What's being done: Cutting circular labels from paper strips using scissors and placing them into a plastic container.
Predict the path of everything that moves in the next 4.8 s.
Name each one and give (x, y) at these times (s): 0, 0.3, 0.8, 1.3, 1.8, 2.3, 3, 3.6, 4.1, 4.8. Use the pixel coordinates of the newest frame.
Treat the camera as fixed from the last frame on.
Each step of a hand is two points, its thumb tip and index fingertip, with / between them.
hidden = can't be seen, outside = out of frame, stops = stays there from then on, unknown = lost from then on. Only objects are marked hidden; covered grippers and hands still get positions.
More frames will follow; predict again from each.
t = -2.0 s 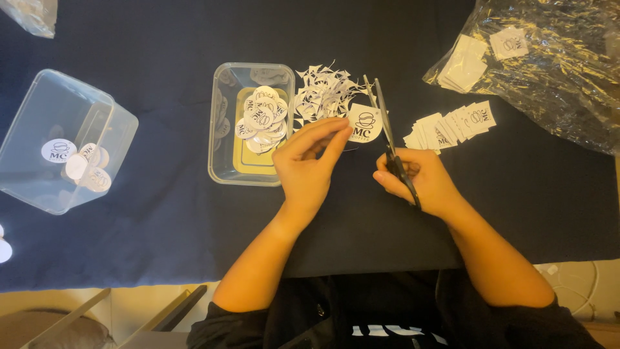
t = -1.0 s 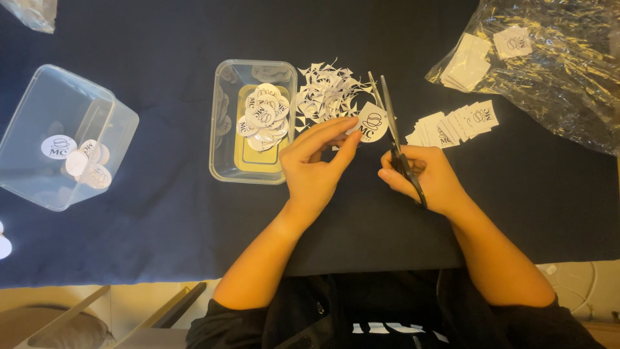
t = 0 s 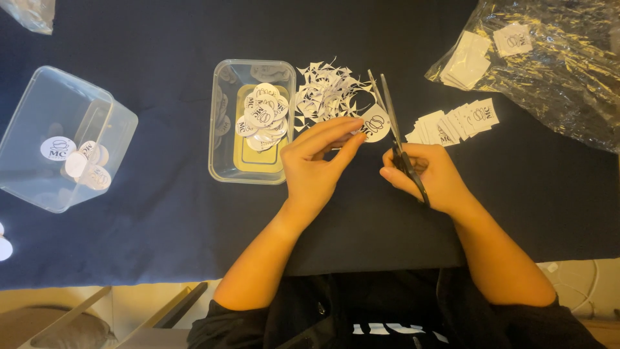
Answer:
left hand: (364, 137)/(358, 118) (359, 135)/(353, 117) (364, 138)/(359, 118) (363, 137)/(359, 116) (361, 135)/(357, 115) (357, 134)/(354, 114) (365, 139)/(359, 117) (357, 133)/(347, 107) (360, 136)/(350, 109) (360, 135)/(354, 115)

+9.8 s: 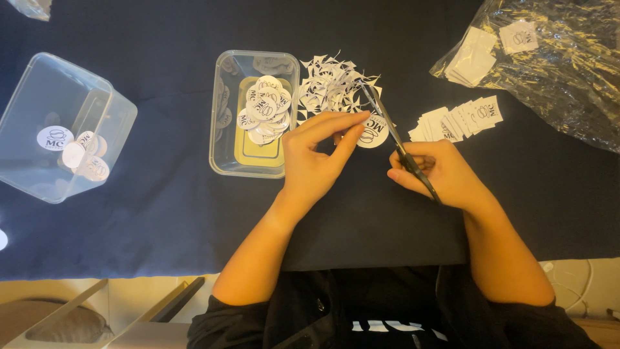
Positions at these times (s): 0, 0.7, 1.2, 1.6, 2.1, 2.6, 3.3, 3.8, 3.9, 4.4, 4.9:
black-handled scissors: (402, 148) (402, 149) (407, 136) (396, 153) (451, 100) (441, 107) (429, 103) (417, 104) (411, 110) (424, 105) (412, 109)
white MC logo paper label: (371, 131) (371, 133) (361, 119) (281, 91) hidden hidden hidden hidden hidden hidden hidden
left hand: (361, 126)/(365, 112) (363, 126)/(362, 114) (347, 113)/(347, 102) (267, 89)/(270, 77) (315, 105)/(315, 84) (384, 120)/(363, 55) (388, 110)/(351, 52) (390, 117)/(359, 63) (388, 121)/(356, 71) (370, 131)/(362, 103) (376, 129)/(374, 126)
right hand: (388, 173)/(393, 173) (389, 174)/(394, 177) (391, 159)/(397, 169) (384, 179)/(397, 190) (434, 137)/(455, 107) (436, 141)/(452, 106) (429, 140)/(445, 100) (411, 138)/(435, 101) (410, 139)/(429, 105) (426, 131)/(436, 98) (406, 142)/(430, 103)

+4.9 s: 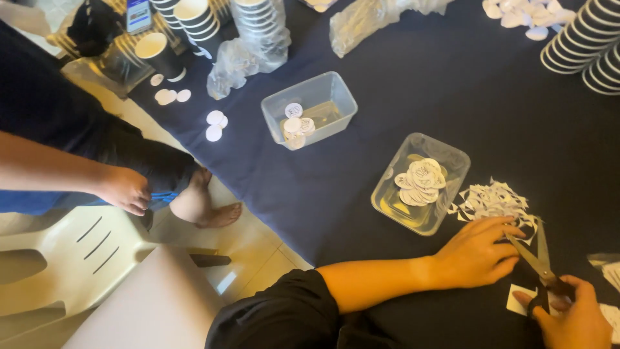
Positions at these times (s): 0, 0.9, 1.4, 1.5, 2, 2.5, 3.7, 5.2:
black-handled scissors: (545, 275) (567, 290) (601, 311) (606, 290) (573, 308) (566, 285) (531, 282) (532, 284)
white MC logo paper label: hidden hidden (548, 283) (544, 277) (545, 294) (529, 237) (540, 253) (539, 250)
left hand: (516, 261)/(514, 258) (516, 261)/(524, 257) (538, 272)/(544, 268) (535, 270)/(538, 263) (536, 291)/(540, 267) (521, 243)/(512, 221) (532, 259)/(532, 241) (529, 255)/(532, 233)
right hand: (519, 297)/(567, 283) (547, 303)/(570, 294) (562, 296)/(597, 300) (542, 292)/(579, 290) (554, 284)/(583, 299) (525, 285)/(547, 265) (503, 296)/(492, 279) (504, 295)/(504, 286)

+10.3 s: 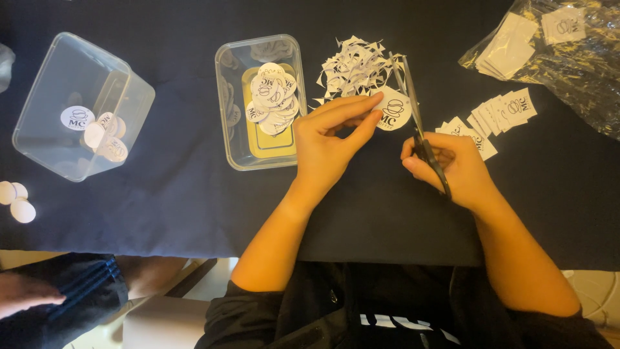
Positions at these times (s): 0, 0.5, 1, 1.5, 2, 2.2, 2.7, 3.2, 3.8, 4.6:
left hand: (383, 116)/(376, 93) (385, 116)/(376, 91) (388, 117)/(380, 92) (383, 114)/(375, 91) (384, 113)/(376, 91) (382, 114)/(364, 85) (387, 117)/(377, 88) (382, 115)/(371, 85) (387, 115)/(379, 92) (390, 121)/(377, 93)

